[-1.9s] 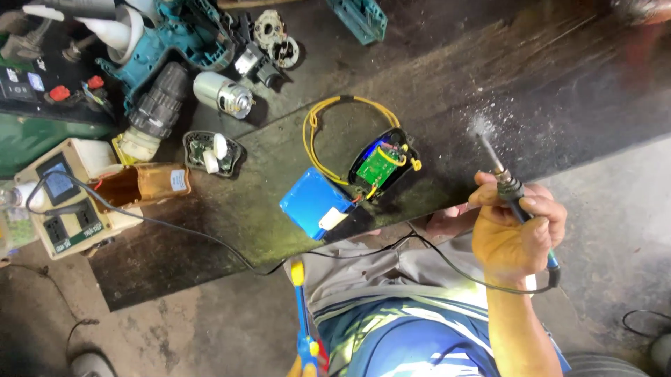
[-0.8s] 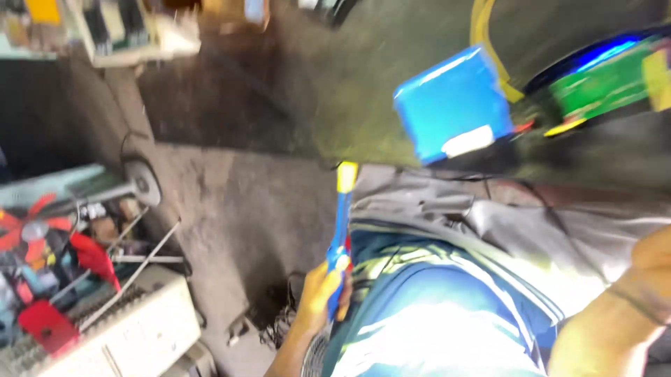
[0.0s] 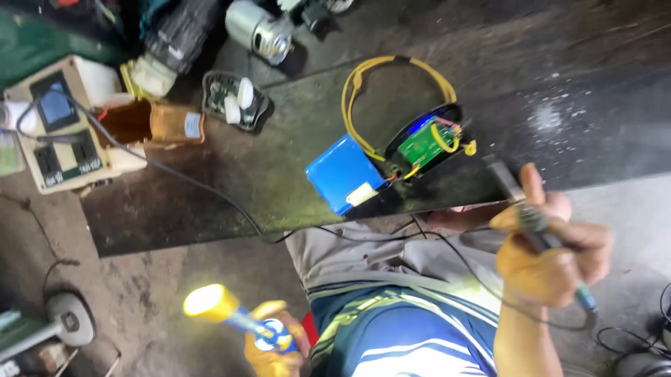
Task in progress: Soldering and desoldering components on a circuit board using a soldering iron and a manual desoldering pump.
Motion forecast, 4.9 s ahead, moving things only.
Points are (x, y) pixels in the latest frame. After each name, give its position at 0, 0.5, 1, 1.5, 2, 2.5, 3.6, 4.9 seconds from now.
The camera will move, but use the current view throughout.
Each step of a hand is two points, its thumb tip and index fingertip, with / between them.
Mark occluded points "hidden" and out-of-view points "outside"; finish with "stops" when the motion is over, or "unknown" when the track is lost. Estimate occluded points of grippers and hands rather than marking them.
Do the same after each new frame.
soldering iron with blue handle: (541, 236) (504, 259) (490, 238) (489, 236) (484, 238) (484, 239) (478, 237) (473, 237)
blue and yellow desoldering pump: (264, 330) (191, 263) (324, 158) (318, 125) (172, 49) (382, 99) (405, 107) (402, 106)
left hand: (304, 357)/(281, 304) (228, 325)/(197, 218) (325, 258)/(325, 109) (296, 210)/(321, 86) (204, 62)/(212, 32) (413, 122)/(380, 120) (430, 134)/(398, 134) (427, 136)/(392, 134)
right hand: (557, 233)/(544, 239) (474, 237)/(498, 237) (464, 228)/(486, 227) (462, 227)/(486, 221) (459, 227)/(481, 228) (456, 226)/(480, 229) (456, 222)/(474, 222) (448, 228)/(470, 225)

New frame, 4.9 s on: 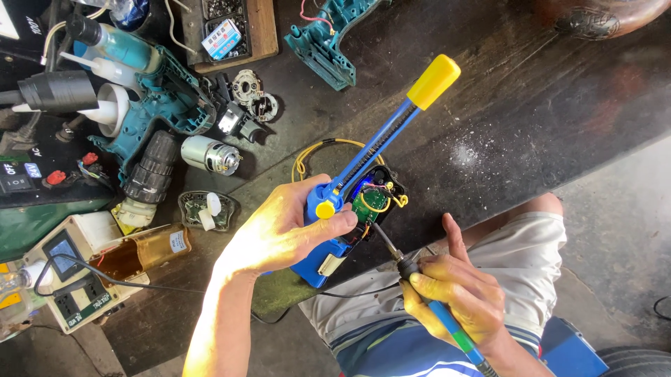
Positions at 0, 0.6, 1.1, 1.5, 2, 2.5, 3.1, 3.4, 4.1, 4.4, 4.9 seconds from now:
soldering iron with blue handle: (425, 291) (424, 292) (424, 290) (426, 292) (429, 291) (428, 289) (430, 291) (478, 293) (475, 291) (473, 293) (476, 288)
blue and yellow desoldering pump: (327, 199) (319, 197) (233, 307) (311, 307) (310, 289) (304, 287) (323, 293) (188, 356) (250, 247) (247, 243) (220, 302)
left hand: (355, 218)/(328, 223) (351, 208)/(330, 219) outside/(237, 265) (316, 359)/(291, 272) (284, 366)/(293, 255) (276, 363)/(291, 256) (291, 358)/(306, 259) outside/(163, 366) (267, 247)/(232, 237) (267, 247)/(228, 231) (244, 311)/(216, 290)
right hand: (403, 287)/(418, 282) (403, 281)/(419, 283) (406, 282)/(417, 282) (406, 283)/(418, 288) (411, 285)/(423, 288) (410, 287)/(423, 285) (412, 282)/(421, 283) (457, 288)/(471, 284) (452, 288)/(466, 276) (451, 288)/(464, 275) (459, 288)/(470, 275)

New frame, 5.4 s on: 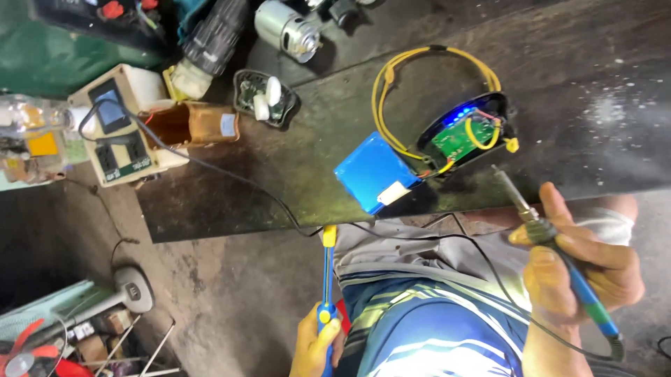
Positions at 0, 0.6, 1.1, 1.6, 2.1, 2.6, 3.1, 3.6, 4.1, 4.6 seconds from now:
soldering iron with blue handle: (556, 257) (553, 262) (544, 270) (542, 261) (530, 255) (544, 257) (542, 248) (556, 247) (544, 247) (493, 217)
blue and yellow desoldering pump: (326, 312) (339, 270) (287, 293) (353, 78) (419, 57) (445, 70) stops
left hand: (339, 320)/(334, 327) (362, 260)/(351, 274) (316, 302)/(298, 305) (383, 103)/(351, 87) (431, 70)/(430, 28) (434, 139)/(507, 111) (434, 154)/(469, 110) (434, 155)/(473, 112) (438, 152)/(468, 116) (443, 150)/(473, 113)
right hand: (551, 245)/(566, 246) (553, 258)/(565, 260) (526, 256)/(540, 256) (521, 241)/(538, 246) (505, 243)/(533, 237) (519, 246)/(546, 246) (517, 237)/(540, 241) (530, 235)/(551, 230) (506, 265)/(528, 260) (467, 213)/(490, 228)

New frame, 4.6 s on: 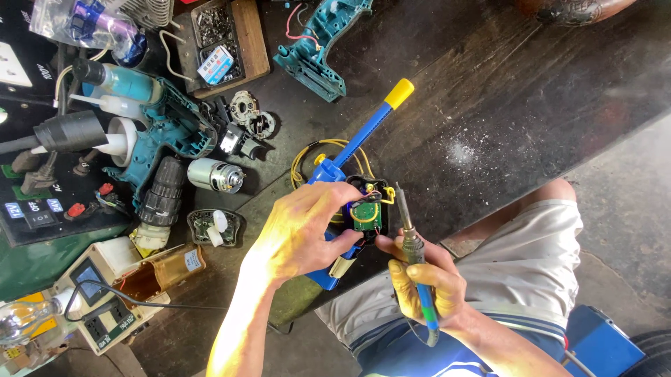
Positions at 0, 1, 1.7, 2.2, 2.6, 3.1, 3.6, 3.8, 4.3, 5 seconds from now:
soldering iron with blue handle: (417, 264) (403, 264) (447, 291) (445, 291) (445, 288) (445, 289) (448, 295) (450, 297) (443, 294) (447, 292)
left hand: (355, 227)/(358, 198) (357, 227)/(378, 188) (356, 228)/(360, 194) (365, 229)/(359, 197) (365, 229)/(362, 198) (364, 228)/(362, 200) stops
right hand: (399, 268)/(417, 275) (391, 274)/(396, 273) (449, 306)/(445, 281) (429, 285)/(442, 288) (427, 283)/(440, 285) (425, 283)/(442, 285) (430, 291)/(444, 290) (433, 288)/(443, 289) (425, 291)/(430, 289) (427, 285)/(434, 284)

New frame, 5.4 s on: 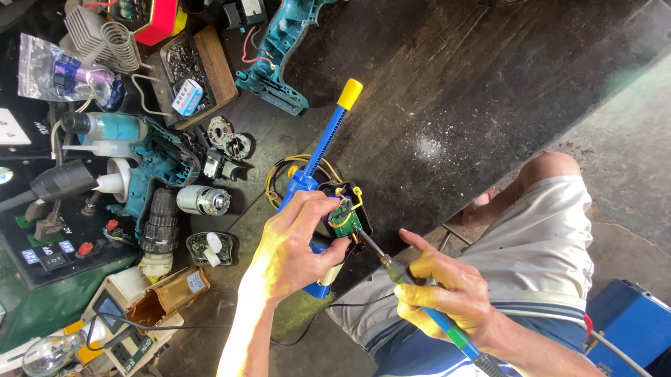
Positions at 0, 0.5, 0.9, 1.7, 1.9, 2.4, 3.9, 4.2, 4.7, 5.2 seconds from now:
soldering iron with blue handle: (417, 293) (424, 283) (439, 260) (443, 256) (444, 253) (443, 255) (439, 267) stops
right hand: (398, 295)/(400, 292) (399, 278)/(415, 275) (405, 259)/(426, 253) (413, 255)/(428, 243) (415, 252)/(429, 240) (410, 253)/(423, 242) (405, 262)/(417, 258) (405, 262)/(419, 259) (407, 265)/(419, 260) (405, 268)/(418, 262)

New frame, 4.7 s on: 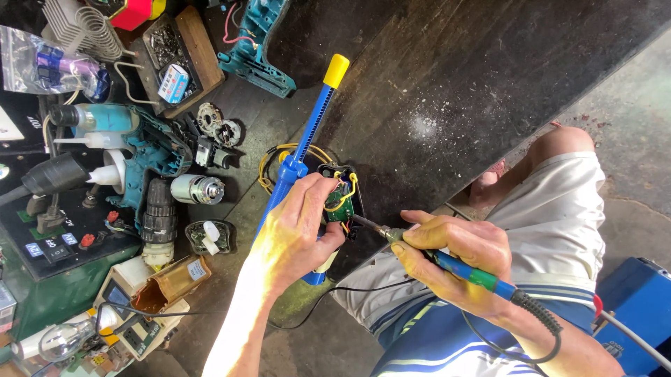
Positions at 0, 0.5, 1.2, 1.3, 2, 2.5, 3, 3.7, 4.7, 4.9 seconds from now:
soldering iron with blue handle: (433, 256) (431, 257) (429, 263) (430, 263) (446, 257) (507, 219) (448, 215) (400, 208) (409, 206) (408, 208)
green circuit board in black housing: (340, 204) (339, 204) (340, 204) (341, 204) (345, 200) (344, 202) (341, 203) (357, 186) (368, 188) (367, 188)
left hand: (324, 222)/(337, 183) (324, 223)/(335, 183) (323, 222)/(336, 183) (324, 221)/(336, 184) (331, 220)/(339, 182) (349, 220)/(326, 193) (343, 217)/(328, 195) (356, 205)/(353, 173) stops
right hand: (398, 253)/(411, 248) (396, 256)/(410, 250) (398, 258)/(413, 256) (398, 258)/(413, 256) (410, 255)/(425, 245) (504, 235)/(492, 223) (419, 242)/(448, 207) (387, 224)/(397, 190) (394, 223)/(406, 185) (393, 223)/(407, 186)

